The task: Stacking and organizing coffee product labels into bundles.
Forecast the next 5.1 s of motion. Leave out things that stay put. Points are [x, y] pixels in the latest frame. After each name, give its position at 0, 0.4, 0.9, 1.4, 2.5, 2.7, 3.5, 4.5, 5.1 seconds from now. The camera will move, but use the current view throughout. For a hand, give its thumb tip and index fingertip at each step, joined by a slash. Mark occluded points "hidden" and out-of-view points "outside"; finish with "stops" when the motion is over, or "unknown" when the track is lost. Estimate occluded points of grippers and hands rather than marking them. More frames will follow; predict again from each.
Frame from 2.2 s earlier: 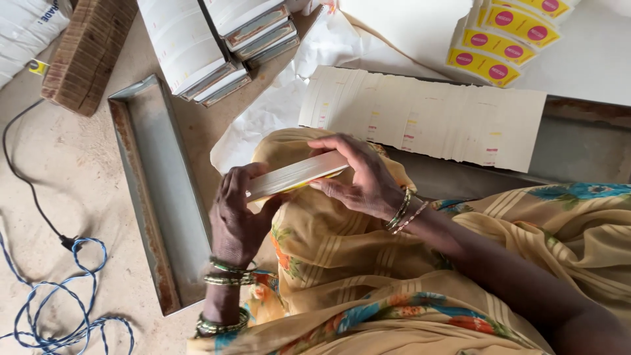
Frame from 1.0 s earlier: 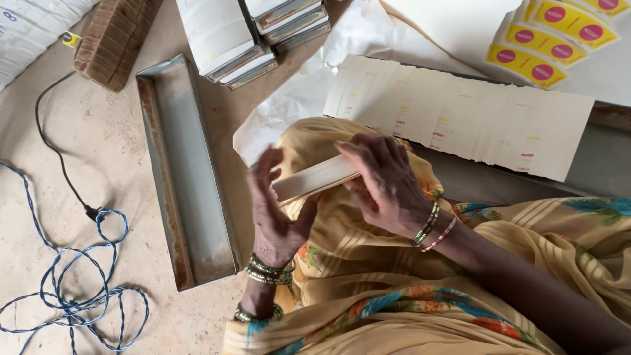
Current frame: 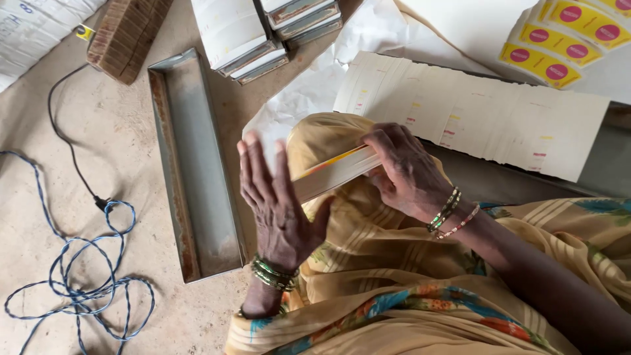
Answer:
squared bundle of yellow coffee labels: [333, 173] [335, 167] [330, 171] [318, 154] [322, 163] [319, 167] [324, 163] [342, 158] [352, 164]
left hand: [330, 195]/[277, 143] [315, 185]/[295, 154] [309, 191]/[293, 162] [307, 175]/[267, 147] [303, 185]/[292, 158] [321, 182]/[311, 151] [309, 184]/[291, 158] [322, 184]/[303, 164] [336, 182]/[320, 157]
right hand: [375, 175]/[367, 140] [398, 166]/[379, 118] [364, 188]/[368, 105] [338, 166]/[345, 116] [349, 174]/[334, 133] [330, 180]/[319, 126] [362, 168]/[349, 139] [364, 165]/[371, 108] [387, 179]/[389, 146]

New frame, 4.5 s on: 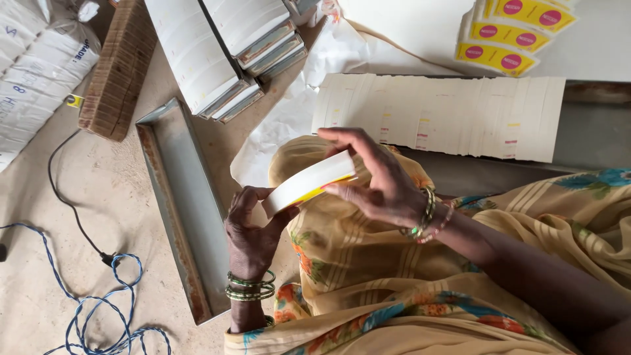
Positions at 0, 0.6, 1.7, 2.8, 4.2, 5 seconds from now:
squared bundle of yellow coffee labels: [310, 183] [318, 188] [589, 117] [552, 127] hidden hidden
left hand: [296, 210]/[275, 195] [305, 207]/[286, 186] [415, 140]/[408, 120] [414, 146]/[408, 131] [427, 147]/[420, 136] [430, 117]/[421, 110]
right hand: [328, 187]/[323, 135] [355, 196]/[350, 166] [585, 119]/[622, 111] [534, 80]/[547, 67] [509, 43]/[515, 36] [528, 35]/[542, 26]

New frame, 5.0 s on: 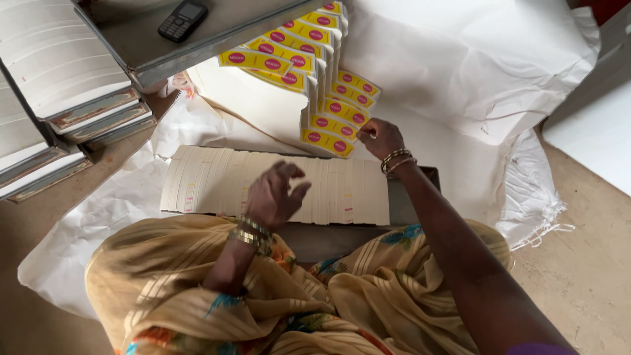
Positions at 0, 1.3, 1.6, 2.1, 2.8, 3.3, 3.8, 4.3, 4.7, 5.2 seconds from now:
stack of yellow coffee labels: hidden hidden hidden hidden [349, 109] [340, 106] [340, 103] [403, 127] [437, 115] [382, 225]
fanned bunch of yellow coffee labels: hidden hidden hidden hidden [335, 139] [331, 134] [329, 129] [382, 135] [400, 123] [334, 244]
left hand: [308, 185]/[299, 178] [334, 71]/[315, 42] [331, 71]/[311, 44] [328, 73]/[309, 45] [329, 73]/[311, 43] [321, 71]/[304, 41] [320, 69]/[303, 42] [322, 69]/[307, 40] [336, 57]/[314, 30] [319, 239]/[317, 226]
right hand: [357, 134]/[363, 130] [343, 86]/[351, 100] [336, 86]/[347, 100] [330, 96]/[339, 106] [339, 93]/[347, 104] [335, 89]/[341, 100] [335, 87]/[344, 96] [409, 118]/[405, 124] [441, 88]/[428, 94] [399, 181]/[384, 171]

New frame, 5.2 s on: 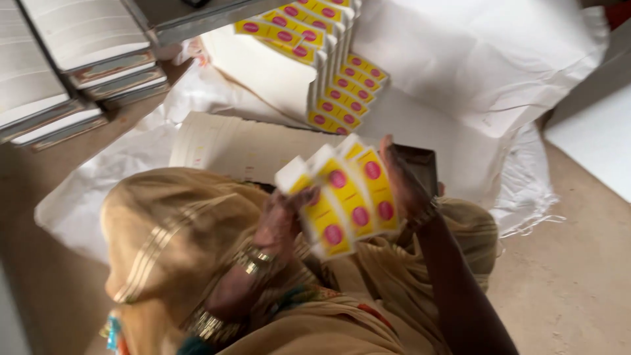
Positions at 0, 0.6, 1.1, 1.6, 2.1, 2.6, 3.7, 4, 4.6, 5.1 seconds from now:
stack of yellow coffee labels: [373, 187] [287, 269] [284, 279] [272, 274] [334, 279] [331, 273] [412, 213] [366, 261] [349, 258] [409, 267]
fanned bunch of yellow coffee labels: [328, 205] [244, 298] [241, 312] [241, 322] [276, 304] [275, 300] [348, 237] [308, 280] [304, 258] [352, 286]
left hand: [312, 190]/[312, 182] [225, 299]/[230, 274] [257, 283]/[244, 276] [254, 284]/[225, 281] [283, 283]/[289, 250] [295, 284]/[292, 270] [368, 222]/[365, 181] [319, 259]/[312, 244] [318, 273]/[311, 252] [360, 282]/[338, 241]
right hand: [393, 148]/[382, 141] [290, 250]/[280, 241] [280, 285]/[264, 244] [275, 289]/[281, 256] [333, 261]/[321, 258] [319, 274]/[306, 263] [392, 218]/[394, 197] [360, 246]/[347, 232] [340, 256]/[341, 230] [385, 285]/[405, 234]

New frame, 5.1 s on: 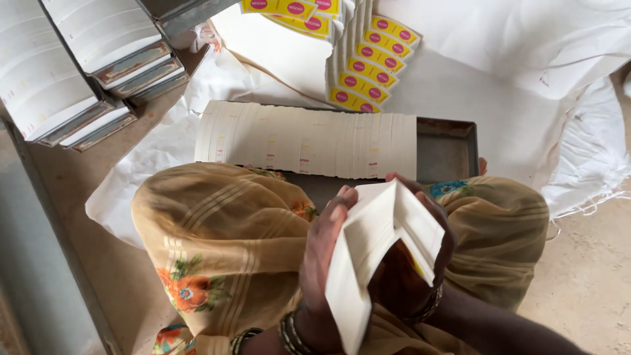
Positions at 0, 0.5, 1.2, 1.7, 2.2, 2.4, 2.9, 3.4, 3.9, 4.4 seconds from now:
stack of yellow coffee labels: [414, 225] [398, 209] [525, 236] [448, 125] [425, 154] [419, 155] [399, 135] [398, 96] [345, 114] [339, 130]
fanned bunch of yellow coffee labels: [357, 247] [316, 219] [342, 228] outside outside [330, 4] stops
left hand: [367, 243]/[339, 202] [312, 225]/[309, 193] [321, 235]/[330, 217] outside outside outside [389, 129]/[391, 122] [388, 130]/[379, 102] [331, 126]/[318, 65] [317, 146]/[312, 121]
right hand: [385, 243]/[408, 191] [398, 206]/[387, 184] [528, 231]/[484, 242] [469, 104]/[453, 94] [429, 137]/[420, 130] [423, 140]/[417, 131] [403, 121]/[399, 107] [391, 124]/[382, 102] [353, 126]/[359, 113] [349, 141]/[348, 114]

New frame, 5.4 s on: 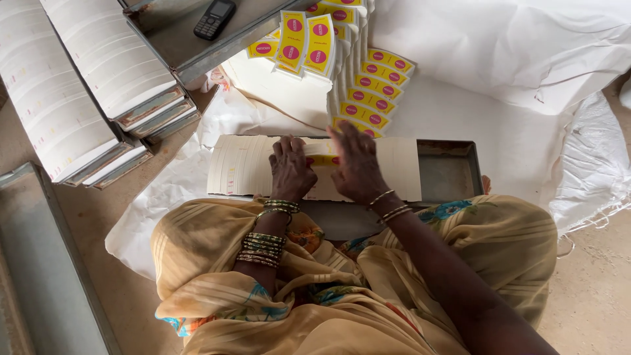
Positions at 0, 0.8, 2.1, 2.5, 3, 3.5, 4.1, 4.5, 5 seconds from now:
left hand: [307, 166]/[301, 144] [312, 163]/[304, 147] [310, 166]/[303, 150] [330, 158]/[320, 135] [306, 168]/[299, 146] [305, 168]/[303, 149] [307, 166]/[303, 148] [311, 161]/[302, 144] [328, 158]/[321, 141]
right hand: [340, 168]/[335, 127] [339, 158]/[339, 120] [340, 166]/[337, 137] [335, 164]/[341, 144] [345, 164]/[341, 135] [343, 161]/[341, 126] [346, 168]/[340, 134] [338, 161]/[342, 142] [333, 167]/[338, 137]

